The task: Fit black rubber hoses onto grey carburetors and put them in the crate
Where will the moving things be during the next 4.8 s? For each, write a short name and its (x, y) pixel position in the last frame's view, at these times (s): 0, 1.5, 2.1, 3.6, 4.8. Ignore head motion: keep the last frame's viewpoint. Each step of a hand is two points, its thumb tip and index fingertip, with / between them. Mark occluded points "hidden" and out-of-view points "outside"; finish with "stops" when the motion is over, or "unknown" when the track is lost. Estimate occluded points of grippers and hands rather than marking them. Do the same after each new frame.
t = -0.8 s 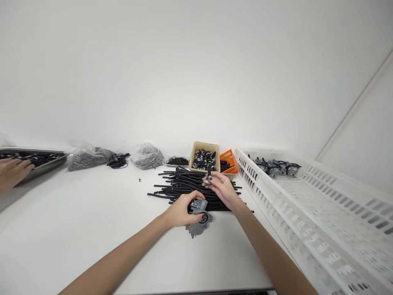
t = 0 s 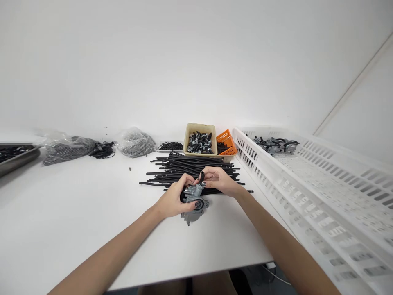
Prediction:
left hand: (198, 201)/(195, 185) (198, 200)/(195, 181) (197, 201)/(195, 181) (196, 201)/(193, 172) (195, 206)/(192, 170)

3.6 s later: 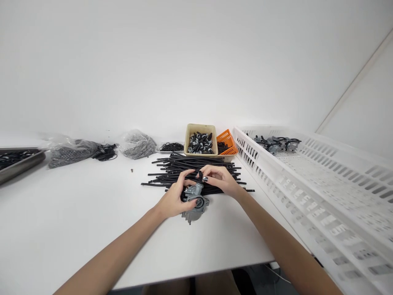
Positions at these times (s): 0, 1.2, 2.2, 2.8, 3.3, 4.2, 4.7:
right hand: (205, 179)/(204, 181) (200, 180)/(206, 178) (201, 195)/(195, 187) (200, 196)/(194, 188) (200, 196)/(196, 188) (200, 190)/(189, 184) (200, 180)/(210, 179)

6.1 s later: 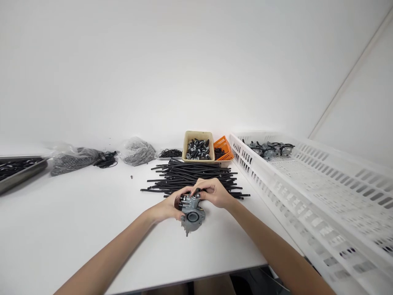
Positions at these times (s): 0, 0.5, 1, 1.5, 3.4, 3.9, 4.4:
grey carburetor: (192, 215) (189, 224) (182, 215) (172, 193) hidden (171, 191) (174, 195)
black elbow fitting with metal cap: (197, 193) (193, 199) (186, 190) (168, 169) hidden (164, 167) (171, 171)
black rubber hose: hidden hidden hidden (224, 149) (198, 191) (187, 194) (183, 206)
left hand: (187, 222)/(197, 194) (185, 212)/(195, 206) (182, 186)/(192, 198) (166, 174)/(173, 179) unknown
right hand: (195, 197)/(191, 198) (191, 202)/(189, 202) (202, 177)/(199, 176) (232, 158)/(231, 156) (179, 193)/(190, 196) (181, 192)/(184, 177) (182, 202)/(184, 176)

